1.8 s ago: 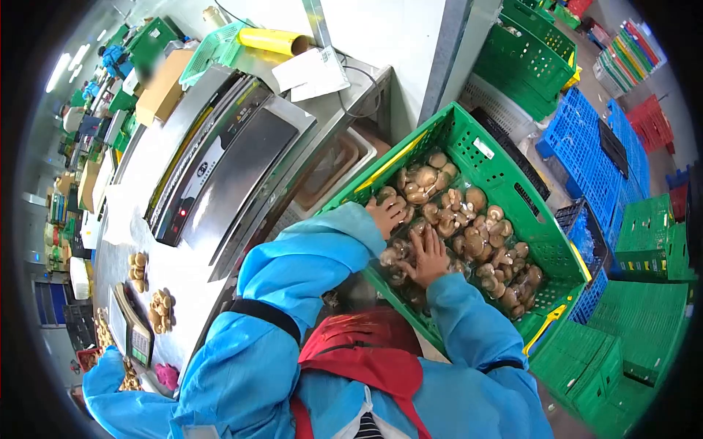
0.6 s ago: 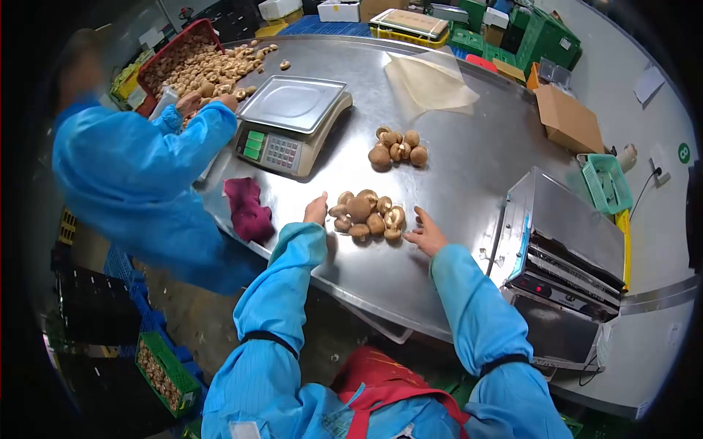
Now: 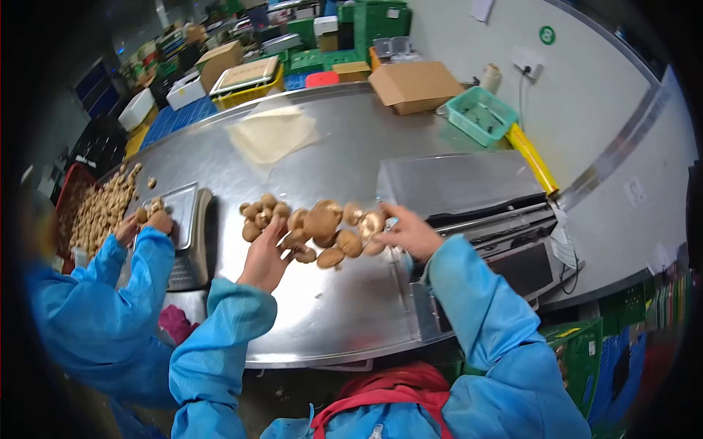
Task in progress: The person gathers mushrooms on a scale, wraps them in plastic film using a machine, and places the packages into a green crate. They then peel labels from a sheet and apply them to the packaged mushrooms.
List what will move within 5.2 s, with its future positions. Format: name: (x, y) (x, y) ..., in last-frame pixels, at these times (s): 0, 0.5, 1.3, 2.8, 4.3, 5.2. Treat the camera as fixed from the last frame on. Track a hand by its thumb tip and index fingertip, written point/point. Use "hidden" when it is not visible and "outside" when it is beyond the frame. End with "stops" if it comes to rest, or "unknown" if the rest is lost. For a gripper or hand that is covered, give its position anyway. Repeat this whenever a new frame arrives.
clear tray of brown mushrooms: (333, 233) (462, 184) (466, 182) (473, 195) (471, 293) (513, 372)
left hand: (272, 216)/(291, 218) (422, 164)/(422, 174) (426, 238)/(440, 235) (444, 188)/(441, 184) (427, 288)/(424, 296) (483, 343)/(481, 346)
right hand: (377, 237)/(380, 206) (495, 180)/(488, 171) (518, 195)/(517, 193) (502, 181)/(490, 183) (522, 273)/(519, 283) (539, 353)/(499, 360)

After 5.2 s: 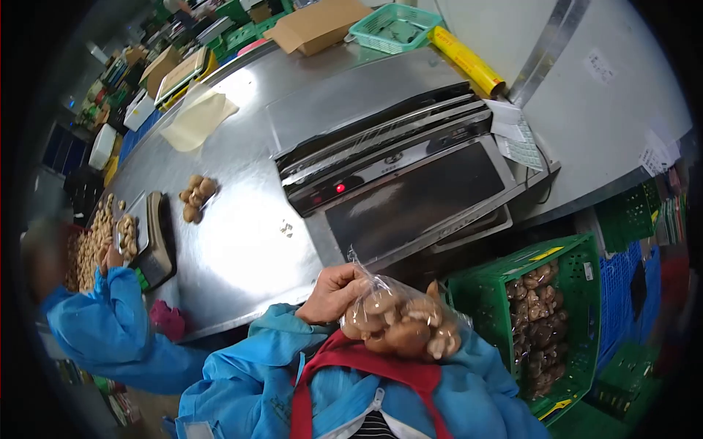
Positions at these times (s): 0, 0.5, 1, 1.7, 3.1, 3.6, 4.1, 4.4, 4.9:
clear tray of brown mushrooms: (402, 323) (379, 397) (428, 395) (529, 392) hidden hidden hidden hidden hidden
clear tray of brown mushrooms: (198, 198) (198, 198) (198, 198) (198, 198) (198, 198) (209, 196) (232, 130) (337, 103) (348, 101)
left hand: (365, 280)/(368, 284) (373, 382)/(406, 364) (380, 371)/(414, 354) (571, 357)/(573, 353) (178, 212)/(173, 214) (182, 195)/(185, 195) (188, 123)/(198, 122) (287, 85)/(294, 88) (280, 161)/(280, 142)
right hand: (434, 297)/(370, 305) (394, 361)/(380, 351) (453, 416)/(449, 376) (529, 396)/(533, 389) (207, 204)/(217, 197) (203, 184)/(207, 173) (234, 109)/(243, 103) (347, 72)/(350, 71) (444, 96)/(432, 88)

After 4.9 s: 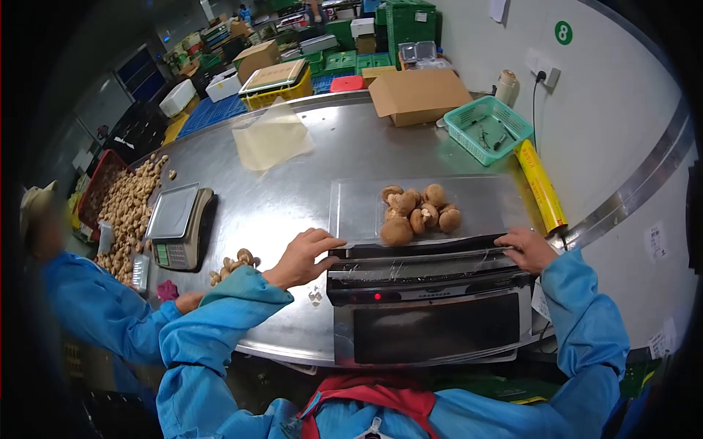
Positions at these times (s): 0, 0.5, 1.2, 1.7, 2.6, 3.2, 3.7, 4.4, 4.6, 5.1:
clear tray of brown mushrooms: (420, 213) (420, 213) (420, 213) (420, 213) (424, 240) (410, 322) (409, 341) (392, 384) (370, 418) outside
left hand: (335, 260)/(342, 242) (339, 266)/(354, 265) (344, 172)/(365, 154) (369, 190)/(387, 171) (383, 223)/(399, 232) (351, 313)/(363, 313) (356, 325)/(351, 336) (371, 349)/(369, 353) (339, 386)/(338, 389) outside/(336, 433)
right hand: (505, 253)/(498, 241) (495, 258)/(478, 254) (541, 174)/(538, 160) (458, 194)/(449, 176) (473, 220)/(462, 233) (475, 303)/(463, 310) (486, 336)/(478, 350) (414, 394)/(412, 390) (397, 404)/(394, 398) (372, 425)/(369, 417)

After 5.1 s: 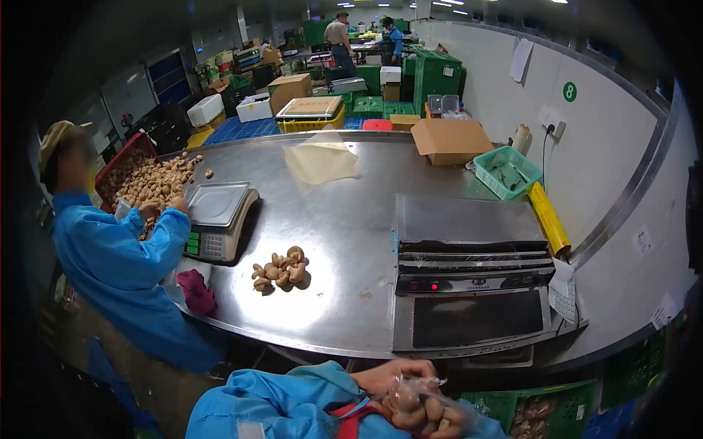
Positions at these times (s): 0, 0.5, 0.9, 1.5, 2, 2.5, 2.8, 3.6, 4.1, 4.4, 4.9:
clear tray of brown mushrooms: (426, 412) (413, 427) (442, 428) outside outside outside outside outside hidden hidden hidden
clear tray of brown mushrooms: (279, 270) (279, 270) (279, 270) (279, 270) (279, 270) (279, 270) (279, 270) (279, 270) (279, 270) (279, 270) (295, 246)
left hand: (420, 397)/(428, 389) (408, 418)/outside (427, 384)/(442, 395) (537, 424)/(544, 424) outside outside outside (480, 436)/(482, 435) (261, 302)/(258, 297) (244, 273)/(247, 275) (261, 236)/(272, 243)
right hand: (444, 393)/(437, 389) (414, 427)/(408, 379) (470, 435)/(464, 425) outside outside unknown

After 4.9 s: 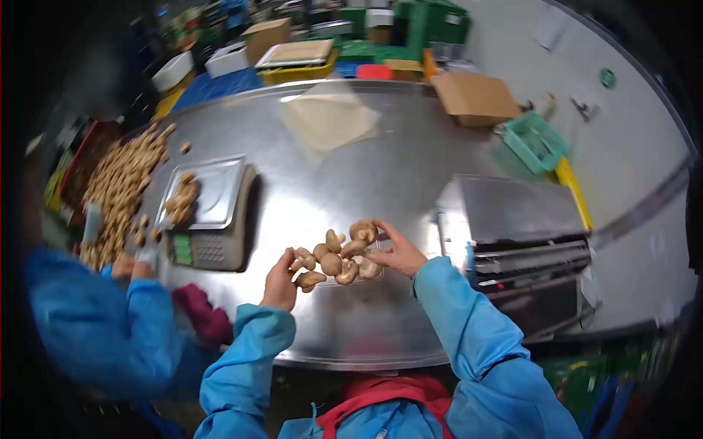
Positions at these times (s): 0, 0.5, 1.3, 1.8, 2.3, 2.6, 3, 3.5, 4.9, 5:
clear tray of brown mushrooms: (336, 256) (513, 209) (514, 213) (514, 213) (514, 213) (520, 223) (521, 313) (519, 303) (511, 424) (504, 425)
left hand: (287, 250)/(306, 259) (498, 186)/(497, 197) (490, 259)/(502, 258) (572, 210)/(574, 212) (485, 191)/(496, 176) (510, 209)/(505, 202) (501, 301)/(502, 306) (501, 306)/(497, 306) (522, 431)/(539, 397) outside/(542, 410)
right hand: (370, 255)/(375, 222) (548, 208)/(542, 186) (564, 253)/(564, 250) (632, 218)/(632, 212) (541, 196)/(533, 178) (550, 213)/(542, 206) (556, 287)/(549, 291) (557, 292)/(552, 295) (539, 406)/(528, 408) (519, 407)/(516, 402)

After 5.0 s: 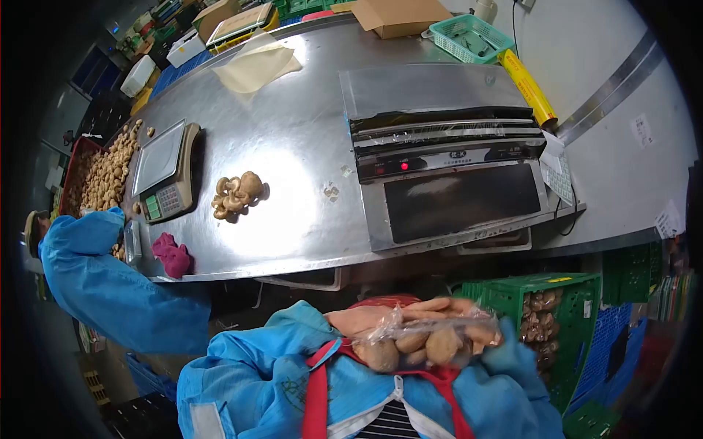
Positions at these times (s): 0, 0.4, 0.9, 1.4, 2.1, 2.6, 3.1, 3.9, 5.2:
clear tray of brown mushrooms: (426, 342) (398, 358) (501, 331) (506, 268) (481, 191) stops
white label sheet: (552, 151) (552, 151) (552, 151) (552, 151) (552, 151) (551, 147) (581, 253) (568, 280) (571, 322)
left hand: (426, 368)/(460, 322) (381, 342)/(414, 334) (511, 309)/(519, 306) (518, 246)/(513, 236) (471, 208)/(461, 165) (468, 189)/(464, 167) (571, 214)/(572, 220) (571, 275)/(573, 268) (579, 334)/(576, 333)
right hand: (441, 317)/(439, 311) (438, 392)/(426, 334) (521, 363)/(524, 341) (532, 293)/(521, 282) (568, 157)/(566, 159) (569, 143)/(568, 144) (595, 283)/(595, 280) (582, 287)/(587, 282) (589, 332)/(591, 331)

